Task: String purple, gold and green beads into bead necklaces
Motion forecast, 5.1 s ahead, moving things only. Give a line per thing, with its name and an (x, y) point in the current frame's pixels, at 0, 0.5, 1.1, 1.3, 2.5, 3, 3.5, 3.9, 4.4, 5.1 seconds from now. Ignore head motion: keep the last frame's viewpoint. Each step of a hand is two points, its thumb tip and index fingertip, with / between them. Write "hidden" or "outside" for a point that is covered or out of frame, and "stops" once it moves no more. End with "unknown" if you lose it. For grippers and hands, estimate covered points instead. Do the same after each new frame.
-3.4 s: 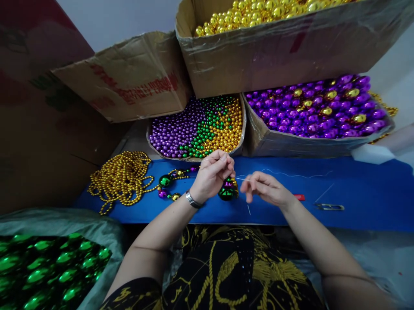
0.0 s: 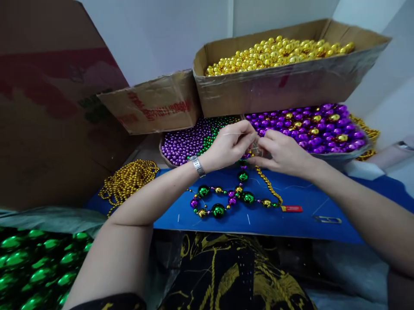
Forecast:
purple, green and gold bead necklace: (236, 189) (240, 193) (239, 193) (239, 193) (245, 199) (241, 199) (243, 200) (243, 199) (240, 199) (240, 192)
left hand: (262, 139)/(255, 144) (252, 132)/(248, 138) (255, 162)/(251, 167) (255, 163)/(251, 167) (263, 178)/(257, 183) (257, 174)/(252, 179) (264, 177)/(259, 181) (264, 176)/(259, 181) (256, 174)/(250, 179) (250, 176)/(246, 180)
right hand: (248, 159)/(261, 155) (263, 163)/(264, 162) (260, 165)/(258, 164) (261, 165)/(257, 162) (257, 156)/(257, 159) (256, 180)/(254, 174) (260, 186)/(261, 188) (271, 178)/(274, 183) (265, 184)/(265, 187) (255, 170)/(250, 167)

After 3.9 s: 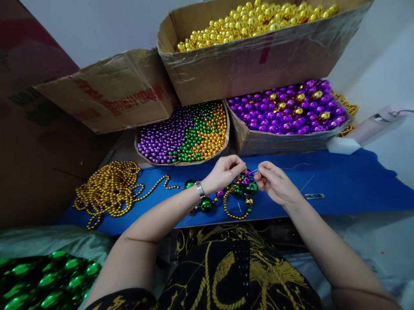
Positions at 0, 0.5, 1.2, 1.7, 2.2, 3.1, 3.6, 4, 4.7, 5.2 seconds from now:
purple, green and gold bead necklace: (230, 191) (228, 190) (227, 183) (226, 183) (226, 180) (226, 180) (226, 180) (224, 182) (225, 181) (223, 184)
left hand: (249, 164)/(244, 170) (241, 163)/(235, 168) (236, 165)/(233, 169) (236, 165)/(234, 170) (230, 162)/(231, 162) (226, 165)/(226, 169) (217, 159)/(216, 165) (216, 164)/(214, 171) (228, 162)/(229, 167) (226, 162)/(226, 165)
right hand: (257, 166)/(260, 170) (253, 171)/(253, 173) (241, 159)/(236, 155) (232, 160)/(232, 163) (234, 160)/(235, 165) (240, 165)/(242, 172) (251, 160)/(250, 168) (244, 165)/(247, 173) (230, 150)/(226, 148) (229, 170)/(227, 169)

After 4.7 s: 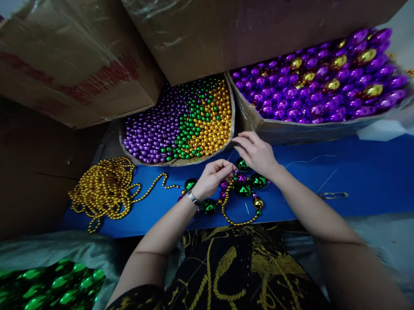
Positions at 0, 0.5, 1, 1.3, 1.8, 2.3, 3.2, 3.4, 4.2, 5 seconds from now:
purple, green and gold bead necklace: (232, 189) (228, 192) (227, 192) (228, 193) (229, 192) (229, 190) (229, 199) (231, 196) (234, 192) (234, 199)
metal thread snips: (334, 195) (334, 195) (334, 195) (334, 195) (334, 195) (334, 195) (334, 195) (334, 195) (331, 196) (269, 190)
left hand: (235, 166)/(235, 170) (231, 165)/(232, 167) (231, 167)/(232, 169) (230, 166)/(231, 168) (223, 171)/(220, 176) (223, 177)/(218, 183) (250, 188)/(248, 175) (243, 183)/(239, 163) (237, 183)/(235, 172) (243, 194)/(243, 177)
right hand: (237, 148)/(232, 144) (236, 174)/(233, 170) (235, 171)/(233, 173) (238, 173)/(239, 176) (257, 165)/(258, 171) (247, 179)/(252, 188) (233, 167)/(235, 176) (252, 146)/(248, 157) (337, 196)/(333, 194) (271, 190)/(260, 180)

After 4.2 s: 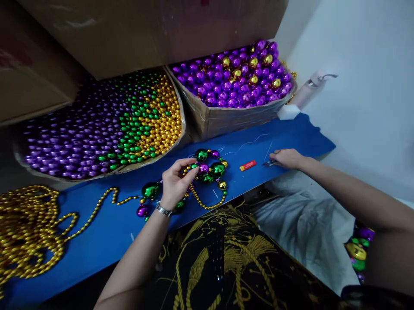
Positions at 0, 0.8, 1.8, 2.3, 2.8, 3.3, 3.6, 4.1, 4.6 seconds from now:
purple, green and gold bead necklace: (197, 178) (197, 183) (193, 187) (196, 181) (196, 176) (199, 179) (197, 177) (197, 172) (199, 174)
metal thread snips: (272, 162) (225, 166) (200, 166) (227, 154) (262, 157) (265, 154) stops
red lighter: (248, 165) (248, 165) (248, 165) (248, 165) (248, 165) (241, 164) (213, 155) (203, 146) (206, 150)
left hand: (197, 169)/(194, 161) (203, 176)/(200, 161) (203, 176)/(201, 159) (200, 174)/(196, 157) (194, 170)/(185, 150) (203, 173)/(198, 153) (204, 169)/(200, 149) (204, 165)/(199, 146) (206, 166)/(201, 147)
right hand: (275, 162)/(273, 161) (226, 166)/(218, 162) (205, 171)/(197, 170) (225, 157)/(217, 152) (262, 159)/(258, 155) (246, 165)/(241, 163) (213, 164)/(213, 162) (201, 151)/(205, 155) (202, 156)/(207, 157)

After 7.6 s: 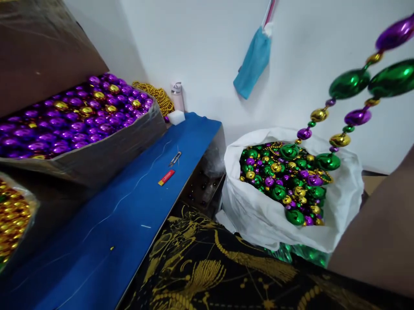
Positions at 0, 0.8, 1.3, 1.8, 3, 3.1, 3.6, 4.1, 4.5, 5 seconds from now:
long white thread: (113, 211) (120, 192) (66, 244) (28, 255) (122, 196) (118, 199) (64, 250) (49, 251) (69, 234) (110, 209)

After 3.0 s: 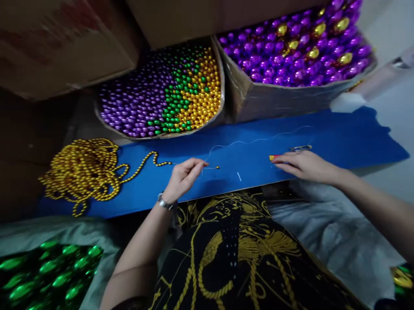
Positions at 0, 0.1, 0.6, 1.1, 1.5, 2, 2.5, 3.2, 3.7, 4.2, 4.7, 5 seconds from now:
long white thread: (243, 142) (242, 143) (207, 146) (205, 142) (220, 144) (230, 143) (227, 145) (238, 141) (238, 141) (238, 141) (228, 143) (220, 141)
left hand: (202, 165)/(207, 167) (205, 162)/(210, 163) (195, 144)/(200, 148) (193, 134)/(200, 140) (203, 83)/(210, 97) (213, 146)/(215, 147) (204, 151)/(203, 151) (218, 169)/(217, 162) (216, 168)/(217, 165) (214, 163)/(216, 165) (202, 151)/(202, 156) (205, 147)/(204, 153)
right hand: (277, 167)/(274, 164) (252, 160)/(243, 156) (212, 137)/(202, 139) (207, 139)/(203, 141) (218, 125)/(220, 130) (239, 144)/(238, 145) (232, 147)/(232, 147) (223, 164)/(221, 163) (222, 165)/(223, 167) (222, 159)/(221, 160) (231, 145)/(232, 147) (216, 154)/(213, 157)

